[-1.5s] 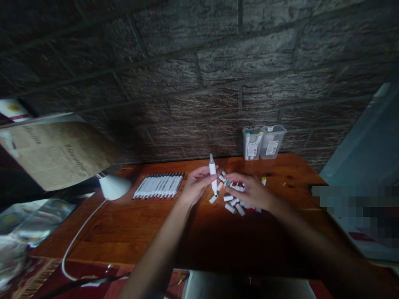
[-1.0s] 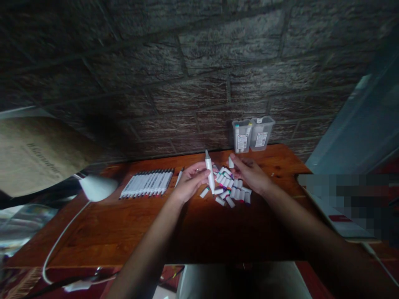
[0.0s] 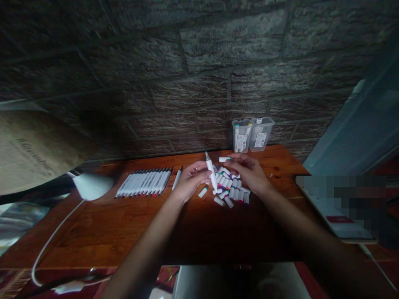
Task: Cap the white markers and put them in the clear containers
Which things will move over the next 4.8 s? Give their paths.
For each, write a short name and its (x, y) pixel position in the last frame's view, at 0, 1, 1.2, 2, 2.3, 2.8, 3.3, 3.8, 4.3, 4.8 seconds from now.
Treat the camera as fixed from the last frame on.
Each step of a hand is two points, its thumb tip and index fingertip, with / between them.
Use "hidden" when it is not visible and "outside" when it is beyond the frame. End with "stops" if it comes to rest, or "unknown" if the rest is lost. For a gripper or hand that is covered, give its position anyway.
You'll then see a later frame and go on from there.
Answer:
white dual-tip marker: (211, 172) (210, 171) (213, 171) (208, 168) (210, 167) (215, 157) (235, 158) (258, 160) (250, 161) (241, 170)
white marker cap with green end: (224, 159) (220, 158) (220, 160) (211, 162) (211, 162) (206, 161) (203, 161) (214, 169) stops
left hand: (213, 172)/(211, 166) (210, 171)/(211, 163) (212, 173)/(213, 165) (209, 168)/(210, 161) (209, 168)/(210, 161) (207, 164)/(206, 161) (209, 167)/(202, 160) (217, 174)/(216, 166) stops
right hand: (226, 162)/(227, 158) (224, 163)/(224, 161) (222, 166)/(223, 163) (220, 170)/(222, 170) (216, 178)/(220, 175) (221, 173)/(227, 169) (243, 152)/(237, 143) (251, 143)/(245, 158) (226, 164)/(226, 162) (222, 170)/(220, 169)

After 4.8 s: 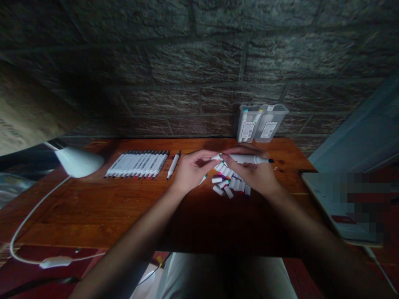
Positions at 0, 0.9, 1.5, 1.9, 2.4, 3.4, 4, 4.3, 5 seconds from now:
white dual-tip marker: (248, 159) (256, 153) (246, 159) (262, 148) (263, 144) (259, 145) (260, 144) (269, 135) (266, 145)
left hand: (221, 163)/(219, 155) (220, 159)/(218, 151) (220, 162)/(218, 154) (223, 165)/(220, 155) (223, 166)/(222, 156) (226, 172)/(222, 162) (225, 170)/(221, 160) (223, 163)/(219, 157) (220, 166)/(219, 161)
right hand: (226, 157)/(223, 156) (233, 150)/(232, 145) (232, 152)/(228, 147) (241, 144)/(240, 141) (241, 142)/(239, 142) (238, 144)/(236, 144) (239, 143)/(238, 143) (253, 134)/(250, 148) (236, 149)/(235, 154)

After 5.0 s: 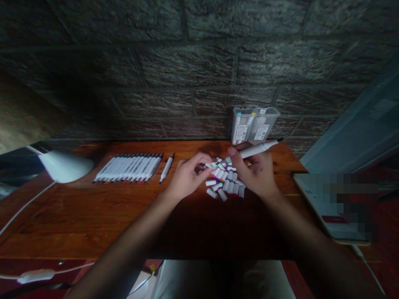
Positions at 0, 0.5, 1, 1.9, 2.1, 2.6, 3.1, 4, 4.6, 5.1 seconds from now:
white dual-tip marker: (257, 149) (242, 159) (248, 149) (242, 152) (251, 148) (251, 149) (252, 142) (253, 140) (248, 152) (259, 145)
white marker cap with green end: (211, 165) (208, 165) (198, 159) (199, 159) (202, 162) (205, 164) (202, 148) (214, 158) stops
left hand: (214, 170)/(212, 165) (211, 169)/(213, 165) (204, 161)/(203, 157) (204, 162)/(204, 157) (204, 163)/(206, 160) (207, 165)/(210, 160) (207, 157)/(203, 147) (216, 167)/(217, 159) (214, 166)/(217, 159) (214, 164)/(216, 161)
right hand: (228, 153)/(228, 158) (220, 164)/(220, 168) (226, 156)/(231, 170) (220, 161)/(226, 175) (224, 154)/(228, 170) (227, 151)/(227, 165) (237, 139)/(230, 145) (243, 136)/(234, 146) (226, 156)/(222, 157) (239, 144)/(234, 142)

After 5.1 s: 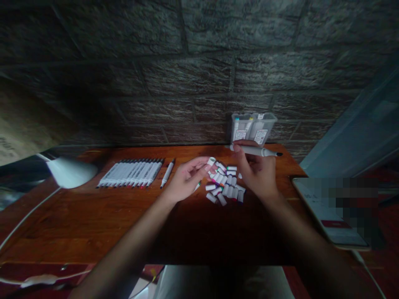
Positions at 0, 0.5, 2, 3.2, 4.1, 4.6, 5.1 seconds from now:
white dual-tip marker: (255, 150) (253, 150) (231, 151) hidden (240, 168) (241, 159) (240, 156)
white marker cap with green end: (211, 161) (213, 162) (212, 165) (208, 167) (212, 171) (215, 165) (215, 161)
left hand: (212, 169)/(215, 165) (213, 170)/(216, 165) (213, 175)/(214, 162) (200, 160)/(206, 184) (202, 166)/(207, 190) (211, 162)/(214, 174) (213, 170)/(213, 161)
right hand: (236, 150)/(232, 148) (236, 150)/(231, 150) (236, 145)/(229, 156) unknown

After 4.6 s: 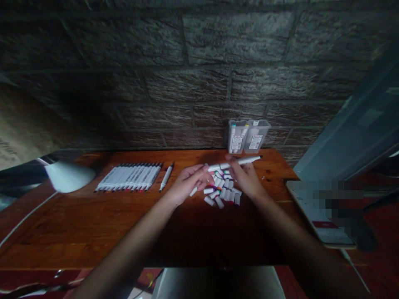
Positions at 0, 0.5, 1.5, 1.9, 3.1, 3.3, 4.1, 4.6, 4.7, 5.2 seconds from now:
white dual-tip marker: (238, 163) (237, 160) (231, 162) (228, 163) (207, 165) (203, 165) stops
white marker cap with green end: (213, 168) (214, 164) (213, 170) (211, 168) (218, 183) (210, 214) (194, 219) hidden hidden hidden
left hand: (210, 166)/(213, 176) (212, 173)/(212, 164) (216, 178)/(215, 168) (214, 175)/(211, 166) (216, 180)/(218, 178) (210, 173)/(211, 172) (196, 162)/(197, 163) (190, 160)/(192, 160) (188, 159)/(190, 159) (183, 157)/(187, 158)
right hand: (226, 156)/(233, 171) (228, 153)/(235, 172) (225, 154)/(231, 173) (224, 154)/(227, 171) (219, 164)/(219, 168) (222, 161)/(223, 167) (181, 230)/(193, 229) (202, 159)/(211, 161) (198, 159)/(208, 158) (211, 156)/(218, 154)

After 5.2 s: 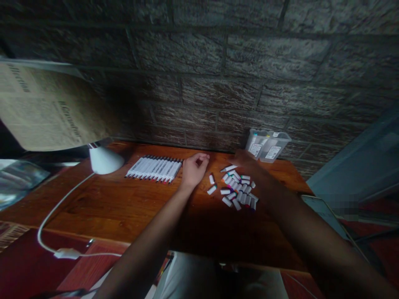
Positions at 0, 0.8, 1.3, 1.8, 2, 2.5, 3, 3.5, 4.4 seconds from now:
white dual-tip marker: (229, 169) (223, 169) (219, 159) (222, 158) (224, 158) (229, 162) (229, 161) (227, 160) (223, 156)
white marker cap with green end: hidden hidden (236, 151) (235, 173) (235, 176) (235, 175) (233, 171) (231, 169) (229, 162)
left hand: (208, 158)/(210, 159) (215, 159)/(216, 162) (222, 165)/(221, 160) (220, 160)/(218, 157) (221, 160)/(219, 154) (225, 162)/(226, 161) (224, 160)/(226, 158) (219, 155)/(223, 158) (219, 156)/(217, 153)
right hand: (229, 160)/(234, 159) (230, 162)/(225, 161) (231, 159)/(228, 151) (233, 179)/(230, 170) (231, 182)/(229, 178) (232, 178)/(227, 177) (234, 175)/(227, 166) (234, 172)/(228, 170) (236, 170)/(232, 167)

